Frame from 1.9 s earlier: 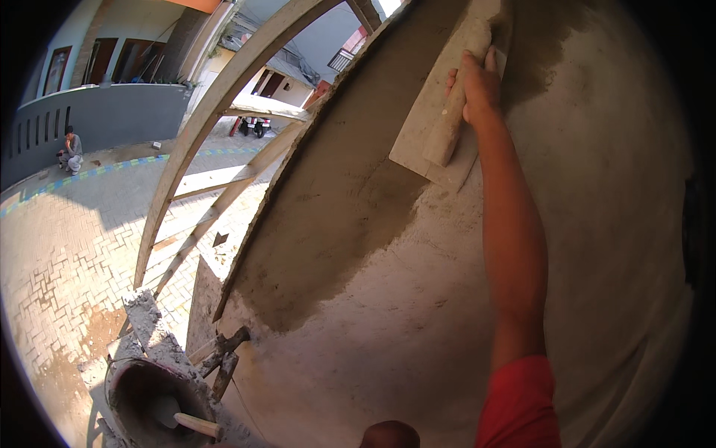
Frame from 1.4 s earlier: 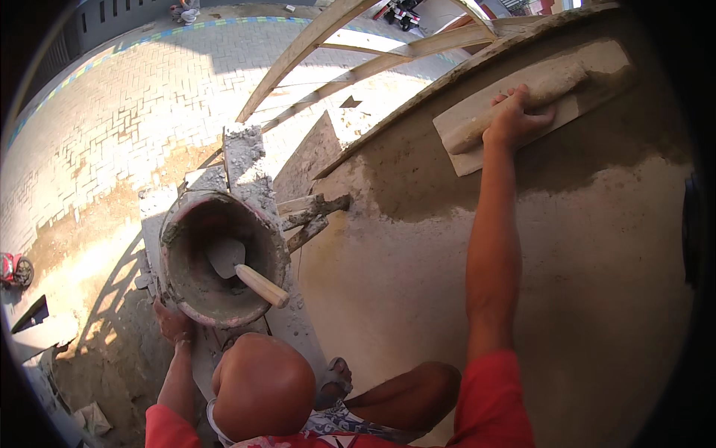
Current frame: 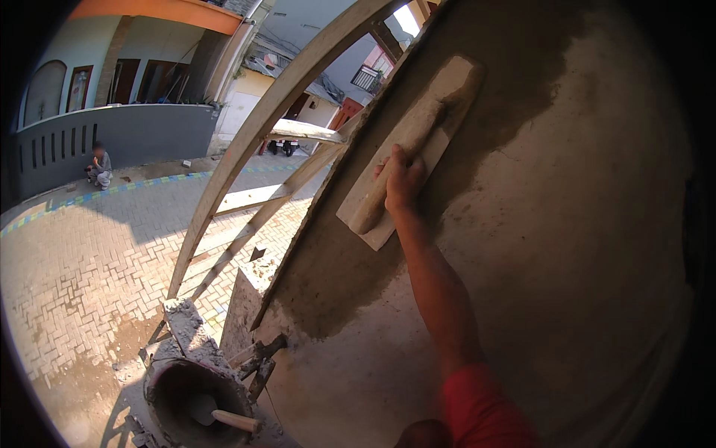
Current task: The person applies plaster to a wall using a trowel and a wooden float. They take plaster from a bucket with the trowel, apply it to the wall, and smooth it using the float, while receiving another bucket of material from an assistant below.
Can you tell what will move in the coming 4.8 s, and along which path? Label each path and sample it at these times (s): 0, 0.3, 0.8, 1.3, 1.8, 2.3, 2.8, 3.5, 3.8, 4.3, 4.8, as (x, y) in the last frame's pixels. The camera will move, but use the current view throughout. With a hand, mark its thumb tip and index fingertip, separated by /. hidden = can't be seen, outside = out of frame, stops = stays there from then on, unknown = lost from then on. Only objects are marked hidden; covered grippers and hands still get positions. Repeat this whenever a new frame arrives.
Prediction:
long rectangular plastering float: (412, 151) (409, 118) (417, 120) (560, 92) (526, 108) (460, 294) (376, 331) (359, 354) (366, 344) (354, 320) (364, 360)
left hand: (174, 438)/(154, 433) (173, 436)/(154, 431) (176, 431)/(157, 426) (179, 433)/(160, 427) (175, 447)/(157, 442) outside stops
right hand: (397, 146)/(394, 155) (397, 103)/(397, 110) (404, 106)/(403, 115) (563, 53)/(560, 71) (525, 89)/(531, 103) (481, 315)/(495, 298) (384, 350)/(396, 335) (363, 373)/(373, 358) (368, 368)/(381, 355) (350, 343)/(366, 328) (366, 380)/(378, 368)

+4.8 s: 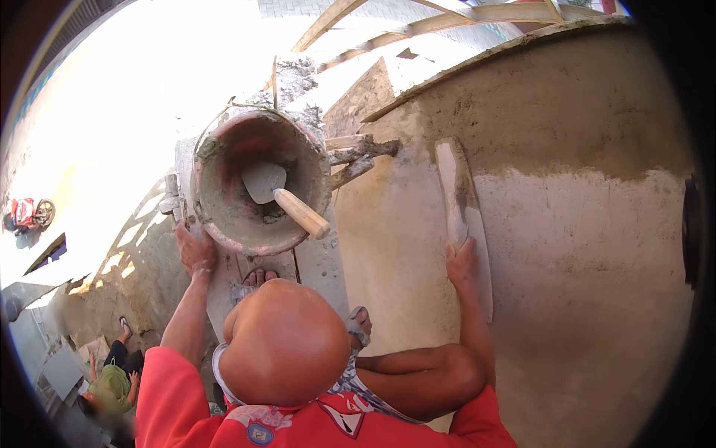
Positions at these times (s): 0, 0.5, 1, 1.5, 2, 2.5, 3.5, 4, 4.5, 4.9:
long rectangular plastering float: (463, 224) (472, 258) (446, 246) (404, 253) (434, 238) (425, 181) (426, 176) (560, 152) (580, 87) (524, 80)
right hand: (450, 245)/(467, 242) (455, 281)/(475, 274) (438, 259)/(452, 252) (406, 279)/(411, 284) (420, 265)/(436, 255) (411, 199)/(427, 193) (411, 196)/(428, 190) (534, 174)/(537, 174) (546, 75)/(544, 81) (481, 75)/(489, 79)

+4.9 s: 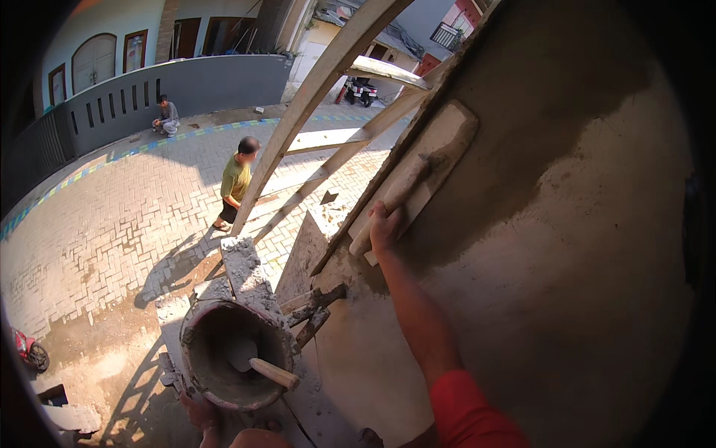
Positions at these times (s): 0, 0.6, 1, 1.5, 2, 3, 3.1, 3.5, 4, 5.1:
long rectangular plastering float: (414, 181) (512, 67) (483, 95) (537, 54) (587, 43) (479, 297) (454, 317) (375, 336) (348, 338) (347, 348)
left hand: (201, 395)/(184, 392) (202, 390)/(186, 389) (205, 391)/(185, 388) (203, 378)/(181, 382) (202, 377)/(183, 378) (209, 391)/(188, 392) (210, 390)/(189, 390) (208, 385)/(188, 386) (219, 389)/(189, 383) (202, 351)/(197, 358)
right hand: (378, 201)/(388, 198) (503, 42)/(500, 54) (462, 89)/(460, 96) (533, 24)/(532, 40) (597, 2)/(593, 13) (463, 326)/(469, 327) (442, 355)/(451, 351) (389, 366)/(392, 360) (364, 355)/(368, 358) (364, 369)/(368, 369)

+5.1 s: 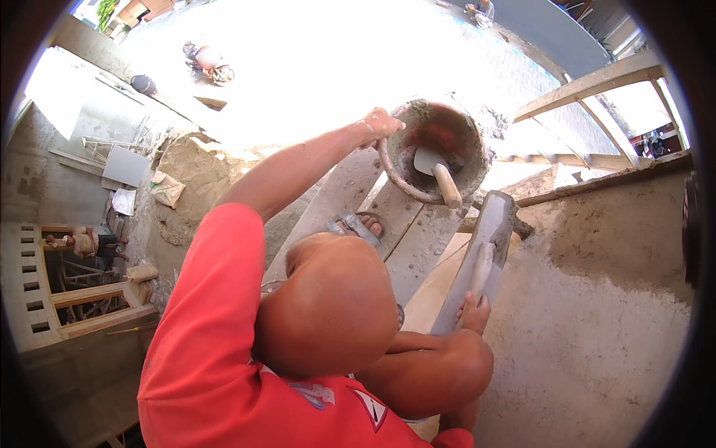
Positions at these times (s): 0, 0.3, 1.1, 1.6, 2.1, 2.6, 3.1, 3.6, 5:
long rectangular plastering float: (479, 267) (475, 275) (456, 204) (436, 196) (437, 197) (417, 204) stops
mortar-caked bucket with wire handle: (434, 151) (429, 154) (292, 165) (193, 263) (222, 212) (243, 168) (236, 198) (219, 259) (250, 264)
pointed trowel with wooden handle: (439, 169) (436, 170) (303, 166) (192, 247) (226, 197) (251, 154) (242, 190) (299, 176) (317, 185)
left hand: (403, 128)/(390, 132) (404, 135)/(394, 137) (264, 195)/(266, 191) (190, 274)/(193, 283) (212, 240)/(207, 237) (227, 200)/(226, 191) (227, 230)/(224, 228) (219, 275)/(219, 283) (247, 284)/(246, 289)
right hand: (468, 292)/(469, 297) (465, 297)/(466, 301) (463, 220)/(467, 220) (446, 210)/(448, 214) (461, 204)/(470, 189) (289, 158)/(274, 143) (277, 183)/(275, 174) (329, 195)/(333, 190) (332, 206)/(337, 207)

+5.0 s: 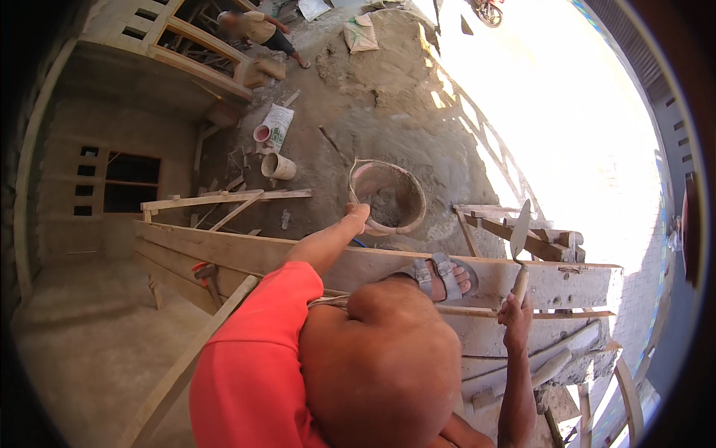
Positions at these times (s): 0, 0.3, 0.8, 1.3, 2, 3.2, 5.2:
mortar-caked bucket with wire handle: (387, 197) (387, 204) (389, 198) (365, 205) (356, 171) (354, 136) (463, 105)
pointed trowel with wooden handle: (522, 260) (515, 260) (529, 268) (583, 281) (536, 312) (507, 330) (487, 334)
left hand: (366, 209)/(359, 207) (367, 215)/(356, 212) (371, 207)/(362, 204) (333, 191)/(323, 188) (345, 182)/(335, 183) (354, 157)/(347, 161) (384, 240)/(383, 232)
right hand: (512, 294)/(510, 294) (506, 299)/(506, 301) (516, 303)/(515, 307) (567, 316)/(563, 317) (523, 348)/(523, 354) (492, 367)/(496, 369) (461, 369)/(468, 371)

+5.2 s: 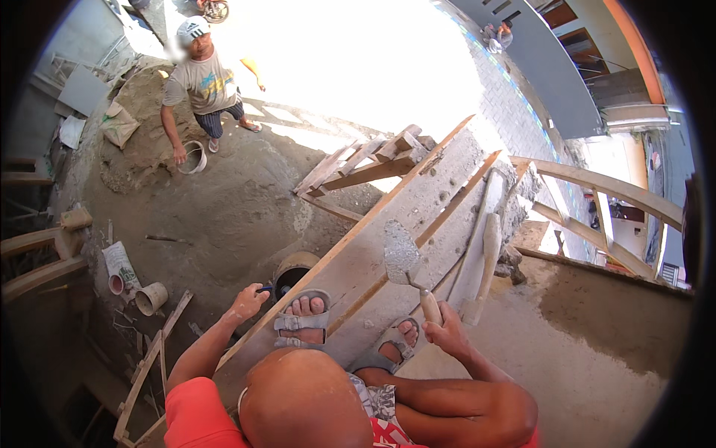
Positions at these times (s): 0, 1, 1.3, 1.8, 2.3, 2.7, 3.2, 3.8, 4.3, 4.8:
left hand: (266, 292)/(260, 285) (257, 311)/(252, 308) (257, 311)/(253, 309) (257, 311)/(254, 311) (257, 311)/(255, 312) (257, 311)/(256, 313) (258, 311)/(257, 312) (247, 249)/(240, 247) unknown
right hand: (425, 324)/(431, 318) (413, 321)/(417, 314) (411, 321)/(415, 315) (413, 321)/(417, 315) (411, 320)/(414, 315) (412, 320)/(416, 314) (414, 319)/(418, 314) (416, 322)/(420, 317) (423, 324)/(427, 317) (426, 328)/(428, 321)

